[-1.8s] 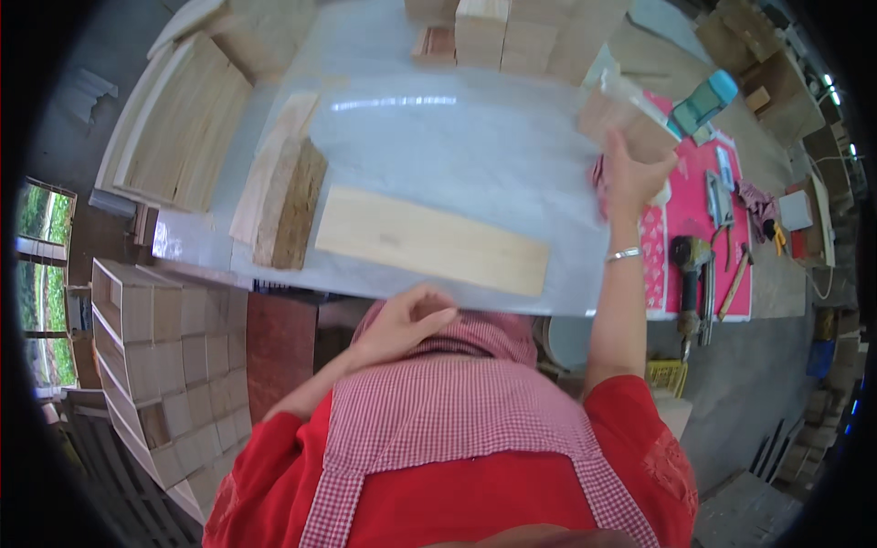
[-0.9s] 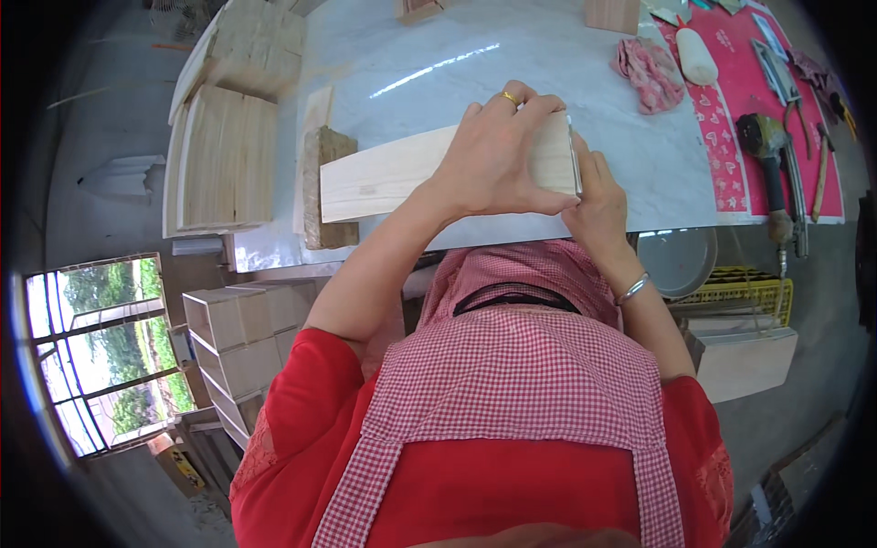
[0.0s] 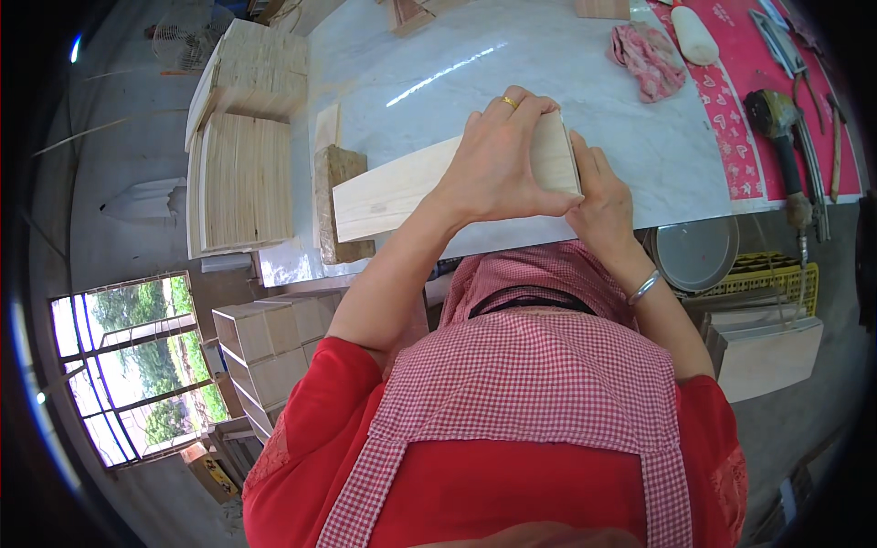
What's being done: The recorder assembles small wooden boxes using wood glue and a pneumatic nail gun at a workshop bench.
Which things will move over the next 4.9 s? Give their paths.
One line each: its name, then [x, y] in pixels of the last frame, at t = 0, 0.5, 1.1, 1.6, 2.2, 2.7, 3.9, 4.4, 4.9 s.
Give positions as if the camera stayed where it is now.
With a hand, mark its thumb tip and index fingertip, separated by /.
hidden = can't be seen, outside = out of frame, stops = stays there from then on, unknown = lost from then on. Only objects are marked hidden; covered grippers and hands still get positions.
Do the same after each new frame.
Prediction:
small wooden end panel: [573, 156] [576, 155] [577, 157] [576, 154] [576, 160] [576, 158] hidden [551, 203] [550, 208]
pneumatic nail gun: [781, 137] [781, 137] [781, 137] [781, 137] [781, 137] [781, 137] [777, 130] [779, 110] [602, 200]
left hand: [564, 194]/[548, 108] [565, 195]/[550, 110] [565, 194]/[548, 110] [568, 197]/[551, 112] [565, 196]/[550, 110] [567, 196]/[547, 110] [581, 191]/[560, 108] [596, 186]/[573, 97] [601, 190]/[577, 103]
right hand: [568, 190]/[575, 131] [571, 186]/[575, 130] [545, 221]/[570, 108] [542, 213]/[568, 123] [557, 238]/[581, 153] [555, 255]/[580, 177] [781, 164]/[802, 141] [790, 147]/[802, 143] [719, 200]/[715, 133]

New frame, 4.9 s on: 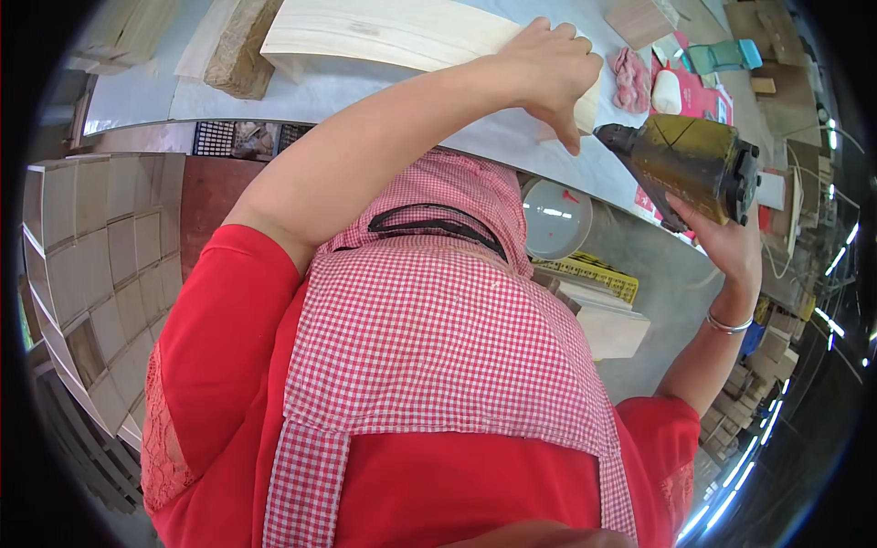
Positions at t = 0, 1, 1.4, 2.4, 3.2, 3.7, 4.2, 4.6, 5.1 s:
long wooden board with attached end panel: [436, 36] [434, 39] [432, 38] [466, 78] [451, 89] [439, 81] stops
small wooden end panel: [551, 133] hidden hidden [629, 99] [592, 120] [587, 110] stops
pneumatic nail gun: [685, 164] [689, 94] [683, 79] [687, 186] [675, 182] stops
white glue bottle with red nozzle: [666, 92] [666, 92] [666, 92] [666, 92] [722, 93] [463, 46] [423, 35] outside [602, 38]
left hand: [563, 142]/[584, 71] [571, 146]/[563, 68] [572, 147]/[562, 69] [481, 132]/[484, 123] [475, 130]/[484, 107] [517, 142]/[509, 86] [521, 142]/[512, 81] [514, 143]/[508, 86] [505, 145]/[506, 83]
right hand: [673, 201]/[688, 164] [677, 132]/[684, 104] [676, 120]/[681, 96] [666, 213]/[689, 196] [716, 94]/[724, 110] [475, 59]/[522, 14] [437, 51]/outside [448, 12]/outside [642, 49]/[643, 38]

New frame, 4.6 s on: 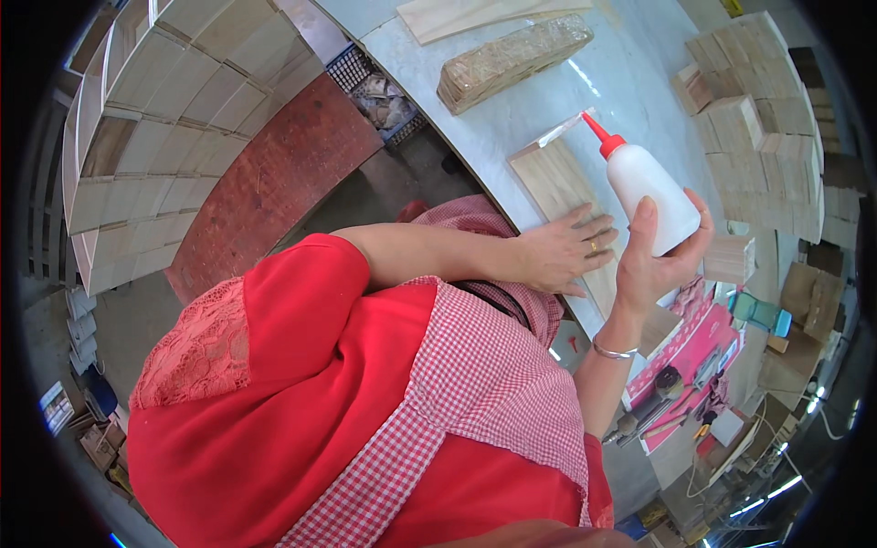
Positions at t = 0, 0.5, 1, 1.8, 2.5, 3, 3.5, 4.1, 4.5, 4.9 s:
white glue bottle with red nozzle: [651, 195] [703, 294] [666, 408] [692, 371] [709, 345] [699, 322] stops
long pale wooden board: [482, 12] [482, 12] [482, 12] [482, 12] [482, 12] [482, 12] outside [684, 133] [702, 231] [680, 220]
left hand: [584, 296]/[612, 253] [575, 291]/[611, 249] [564, 248]/[604, 207] unknown
right hand: [640, 200]/[684, 195] [718, 314]/[722, 298] [673, 422]/[686, 409] [694, 374]/[707, 374] [702, 352]/[704, 363] [702, 326]/[702, 335] [691, 353]/[694, 357] [719, 310]/[712, 288] [715, 324]/[712, 300] [715, 321]/[714, 301]

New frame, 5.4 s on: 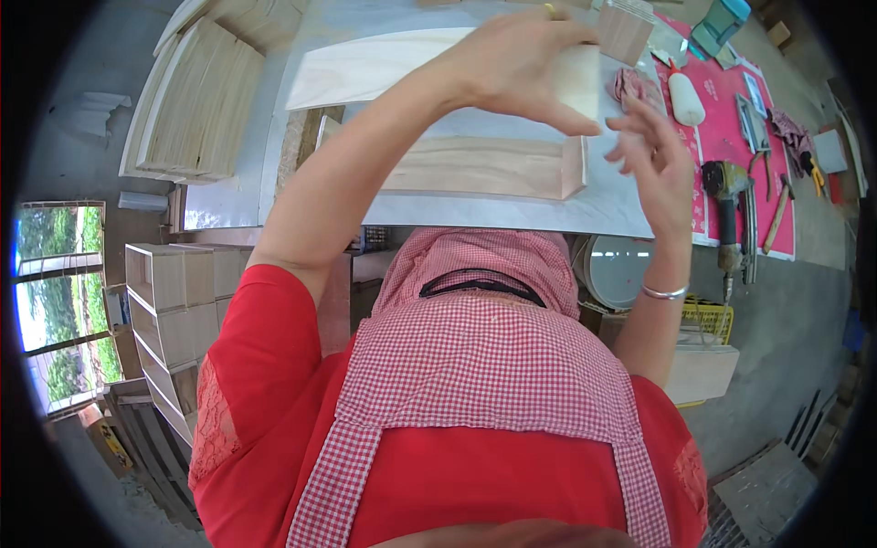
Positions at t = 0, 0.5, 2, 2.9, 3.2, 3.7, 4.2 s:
small wooden end panel: [574, 164] [555, 150] [549, 151] hidden hidden hidden hidden
long pale wooden board: [441, 66] [418, 135] [443, 132] [451, 131] [452, 130] [450, 130] [429, 135]
left hand: [589, 131]/[588, 51] [526, 179]/[534, 99] [535, 184]/[543, 103] [532, 184]/[537, 101] [529, 181]/[537, 101] [528, 178]/[539, 101] [543, 174]/[546, 100]
right hand: [625, 140]/[625, 104] [544, 199]/[560, 119] [525, 195]/[553, 113] [555, 197]/[569, 165] [539, 192]/[555, 173] [543, 192]/[556, 172] [705, 205]/[705, 202]

